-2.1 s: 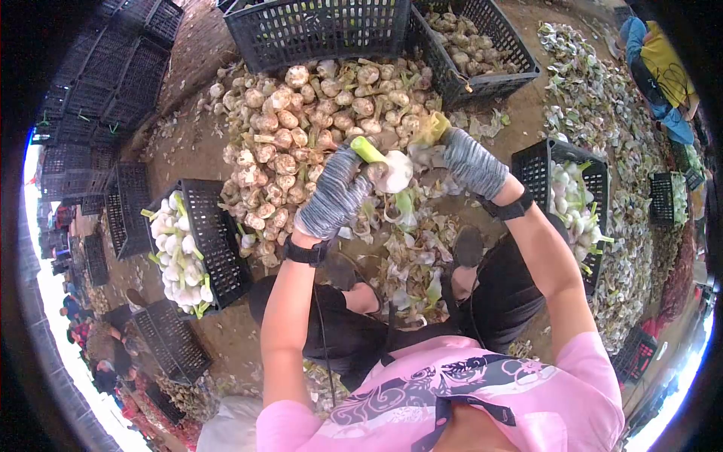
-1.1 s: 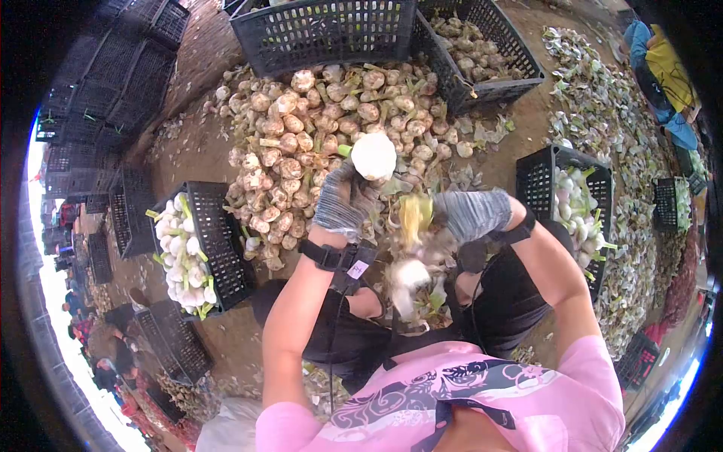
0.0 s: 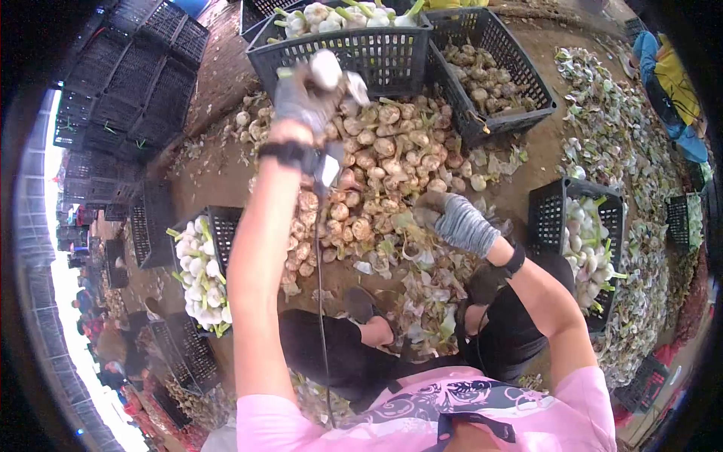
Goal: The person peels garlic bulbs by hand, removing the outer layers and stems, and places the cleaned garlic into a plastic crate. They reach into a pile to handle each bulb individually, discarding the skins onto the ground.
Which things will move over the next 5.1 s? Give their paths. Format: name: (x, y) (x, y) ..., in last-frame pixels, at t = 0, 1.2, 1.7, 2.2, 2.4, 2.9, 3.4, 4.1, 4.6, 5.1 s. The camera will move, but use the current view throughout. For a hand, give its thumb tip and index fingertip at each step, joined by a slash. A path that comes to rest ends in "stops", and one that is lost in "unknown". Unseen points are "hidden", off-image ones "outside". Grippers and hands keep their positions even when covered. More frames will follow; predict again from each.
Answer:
garlic bulb: hidden (395, 170) (406, 211) (381, 211) (386, 227) (405, 228) (386, 216) (405, 212) (406, 213) (395, 203)
left hand: (316, 67)/(324, 65) (388, 186)/(384, 157) (425, 237)/(403, 187) (345, 187)/(381, 191) (362, 191)/(395, 206) (404, 222)/(400, 209) (366, 214)/(371, 186) (387, 204)/(389, 194) (389, 207)/(388, 199) (368, 201)/(375, 187)
right hand: (425, 211)/(422, 203) (424, 178)/(426, 165) (424, 198)/(429, 198) (420, 220)/(415, 211) (412, 236)/(405, 225) (438, 196)/(427, 194) (428, 262)/(420, 258) (427, 195)/(424, 185) (430, 205)/(423, 189) (432, 238)/(434, 224)

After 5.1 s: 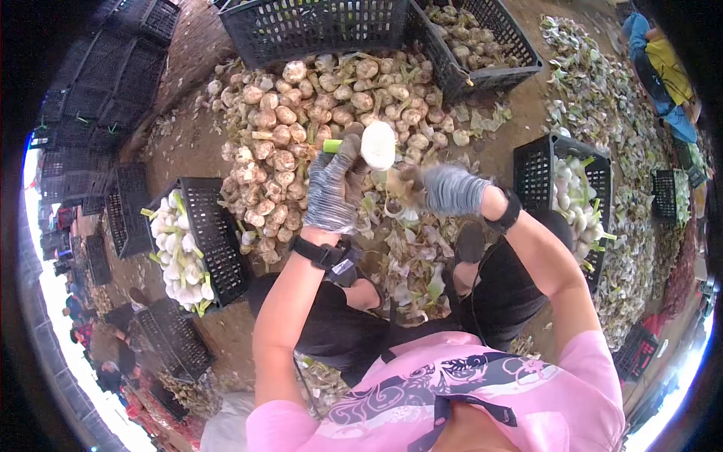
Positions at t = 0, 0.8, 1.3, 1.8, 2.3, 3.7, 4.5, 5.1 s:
garlic bulb: (377, 145) (388, 158) (390, 162) (388, 157) (347, 125) hidden hidden hidden
garlic bulb: hidden hidden hidden hidden hidden (322, 122) (398, 153) (389, 153)
left hand: (348, 142)/(355, 129) (363, 142)/(377, 137) (363, 147)/(371, 140) (371, 149)/(370, 141) (317, 110)/(339, 113) (314, 106)/(310, 99) (403, 171)/(397, 135) (395, 164)/(387, 130)
right hand: (418, 186)/(420, 172) (412, 143)/(410, 146) (408, 144)/(405, 142) (407, 151)/(406, 143) (409, 175)/(404, 168) (388, 153)/(400, 126) (425, 133)/(418, 135) (417, 140)/(409, 135)

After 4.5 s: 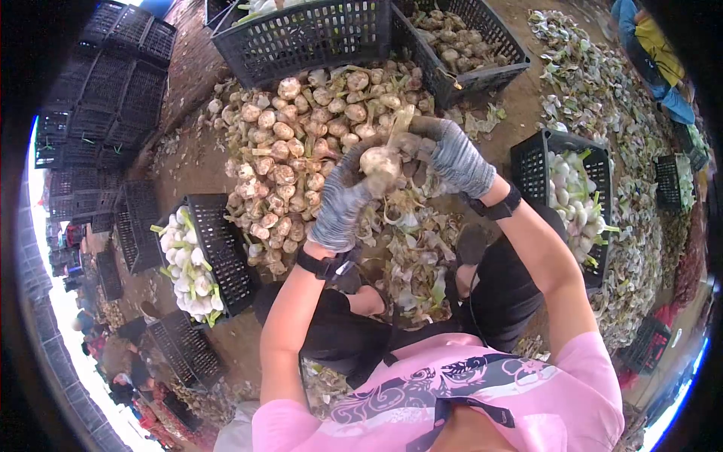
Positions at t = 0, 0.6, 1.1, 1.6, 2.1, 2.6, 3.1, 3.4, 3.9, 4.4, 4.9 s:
garlic bulb: (380, 163) (371, 164) (360, 171) (370, 161) (364, 157) (379, 175) (363, 161) (353, 160) (290, 179) (276, 147) (350, 188)
garlic bulb: hidden hidden hidden hidden hidden hidden hidden hidden hidden (300, 152) (381, 166)
left hand: (384, 180)/(379, 146) (373, 174)/(368, 142) (335, 150)/(368, 165) (381, 174)/(355, 138) (360, 161)/(349, 144) (369, 175)/(366, 159) (340, 160)/(353, 148) (332, 156)/(342, 148) (299, 170)/(291, 171) (288, 147)/(278, 146) (375, 172)/(358, 144)
right hand: (403, 142)/(399, 144) (395, 149)/(391, 145) (390, 173)/(387, 158) (400, 161)/(390, 157) (405, 163)/(395, 147) (415, 141)/(405, 142) (433, 183)/(410, 165) (423, 224)/(407, 201) (411, 214)/(399, 198) (393, 192)/(391, 167) (399, 148)/(393, 148)

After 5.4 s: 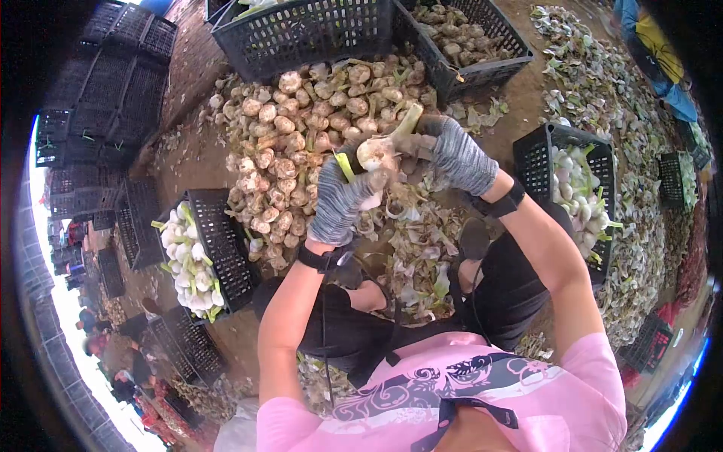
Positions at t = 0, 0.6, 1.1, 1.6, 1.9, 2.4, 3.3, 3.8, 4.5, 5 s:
garlic bulb: (368, 195) (363, 197) (349, 173) (339, 183) (339, 192) (345, 180) (345, 172) outside hidden hidden
garlic bulb: (376, 155) (371, 147) (392, 160) (387, 169) (390, 182) (358, 148) (356, 135) outside hidden hidden
left hand: (382, 176)/(375, 141) (388, 169)/(389, 142) (375, 154)/(368, 147) (374, 165)/(368, 161) (372, 181)/(375, 162) (331, 149)/(353, 139) (332, 141)/(361, 129) outside (324, 138)/(313, 128) (315, 100)/(299, 99)
right hand: (403, 143)/(399, 144) (410, 158)/(415, 152) (413, 151)/(401, 147) (407, 164)/(406, 157) (420, 137)/(408, 130) (419, 180)/(406, 160) (409, 142)/(411, 130) (395, 155)/(397, 146) (414, 198)/(413, 193) (411, 191)/(413, 182)

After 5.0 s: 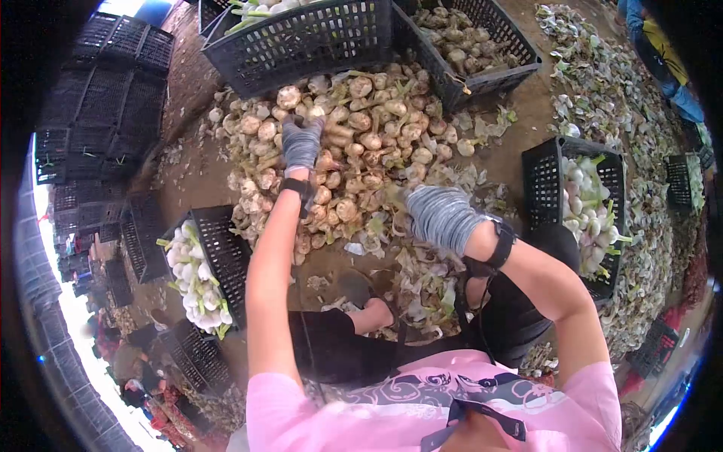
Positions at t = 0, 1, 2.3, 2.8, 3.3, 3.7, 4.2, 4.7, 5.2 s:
garlic bulb: (314, 116) (370, 183) (338, 187) (365, 202) (369, 184) (372, 191) (375, 204) (339, 175) (367, 183)
left hand: (315, 119)/(298, 118) (404, 209)/(354, 165) (301, 171)/(357, 181) (334, 174)/(372, 178) (402, 205)/(358, 159) (351, 170)/(364, 166) (363, 199)/(366, 179) (311, 171)/(328, 163) (343, 175)/(364, 173)
right hand: (417, 222)/(418, 211) (402, 180)/(396, 168) (408, 222)/(411, 206) (385, 189)/(381, 171) (404, 178)/(395, 172) (412, 179)/(404, 170) (422, 164)/(410, 162) (435, 258)/(409, 254) (394, 191)/(394, 181)

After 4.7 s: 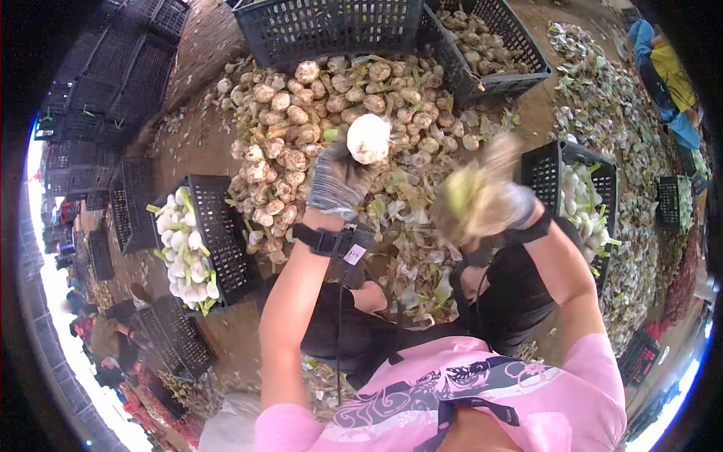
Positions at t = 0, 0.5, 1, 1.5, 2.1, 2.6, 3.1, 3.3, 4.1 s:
garlic bulb: (368, 138) (393, 150) (401, 150) (325, 48) hidden hidden hidden hidden hidden
garlic bulb: hidden hidden hidden hidden hidden hidden (355, 128) (378, 144) (371, 111)
left hand: (342, 129)/(358, 126) (371, 139)/(391, 140) (373, 144)/(389, 141) (303, 33)/(326, 33) (320, 71)/(317, 69) (339, 110)/(337, 101) (375, 125)/(374, 99) (410, 149)/(417, 111) (361, 104)/(377, 104)
right hand: (470, 212)/(442, 210) (432, 150)/(429, 143) (415, 159)/(416, 136) (429, 150)/(433, 144) (428, 182)/(430, 175) (421, 231)/(419, 228) (433, 119)/(436, 120) (432, 112)/(432, 115) (407, 197)/(387, 177)

